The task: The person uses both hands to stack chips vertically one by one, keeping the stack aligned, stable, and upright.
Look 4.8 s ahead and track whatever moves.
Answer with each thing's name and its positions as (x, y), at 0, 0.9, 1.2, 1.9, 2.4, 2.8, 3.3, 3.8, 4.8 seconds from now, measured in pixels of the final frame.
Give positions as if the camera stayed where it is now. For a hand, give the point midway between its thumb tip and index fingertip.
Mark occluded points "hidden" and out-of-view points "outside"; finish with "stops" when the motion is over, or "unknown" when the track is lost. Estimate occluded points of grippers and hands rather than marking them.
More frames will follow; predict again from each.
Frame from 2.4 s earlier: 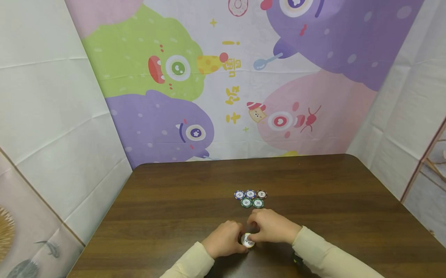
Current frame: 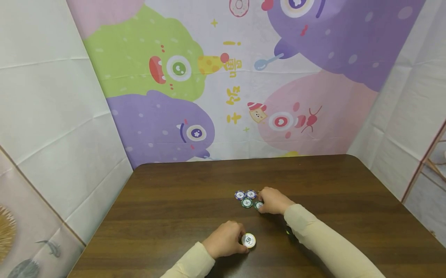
green poker chip: (260, 205) (259, 212) (258, 216) (254, 233) (251, 239) stops
right hand: (258, 204) (256, 210) (254, 213) (251, 228) (249, 235) (247, 236) (247, 235) (246, 235) (249, 210)

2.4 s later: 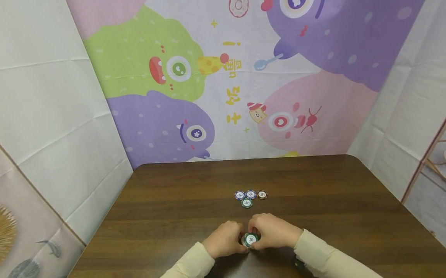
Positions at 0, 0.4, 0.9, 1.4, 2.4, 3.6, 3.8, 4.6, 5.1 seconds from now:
right hand: (249, 235) (247, 236) (246, 235) (246, 235) (249, 210) (263, 192) stops

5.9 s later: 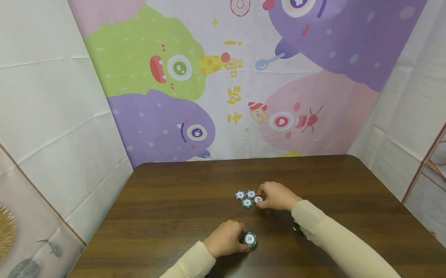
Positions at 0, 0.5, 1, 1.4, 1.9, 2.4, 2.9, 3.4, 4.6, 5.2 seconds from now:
brown poker chip: (259, 200) (254, 212) (251, 225) (250, 233) (249, 237) stops
right hand: (254, 198) (250, 209) (249, 220) (248, 229) (247, 232) (247, 234) (247, 234) (245, 228) (250, 194) (248, 193)

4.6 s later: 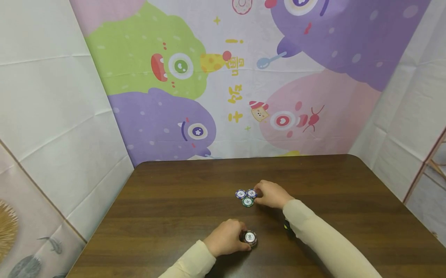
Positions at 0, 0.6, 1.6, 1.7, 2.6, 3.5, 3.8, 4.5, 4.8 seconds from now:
purple poker chip: (252, 193) (252, 193) (255, 196) (255, 196) (257, 203) (251, 228) (250, 234) stops
right hand: (251, 194) (248, 192) (252, 194) (253, 194) (252, 201) (249, 224) (248, 230) stops

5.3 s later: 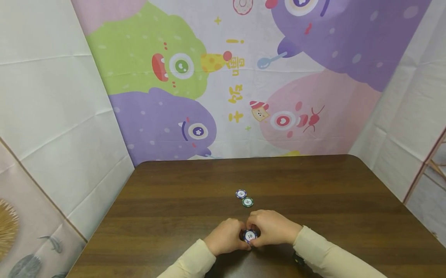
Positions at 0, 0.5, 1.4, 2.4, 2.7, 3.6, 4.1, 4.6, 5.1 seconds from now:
green poker chip: (248, 202) (248, 202) (247, 201) (248, 202) (249, 202) (254, 216) (254, 227) (251, 235) (249, 235)
right hand: (247, 232) (244, 219) (245, 199) (247, 201) (248, 202) (252, 212) (252, 225) (249, 232) (247, 231)

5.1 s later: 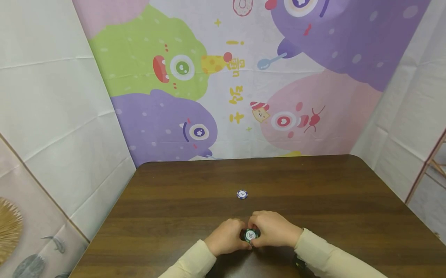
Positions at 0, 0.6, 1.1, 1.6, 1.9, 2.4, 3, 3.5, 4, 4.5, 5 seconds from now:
purple poker chip: (242, 195) (242, 195) (242, 195) (242, 195) (242, 195) (242, 195) (242, 194) (241, 194) (242, 196) (245, 199) (248, 202)
right hand: (248, 232) (248, 232) (249, 231) (247, 219) (244, 201) (241, 192) (237, 192) (236, 193) (238, 194) (242, 197) (244, 199)

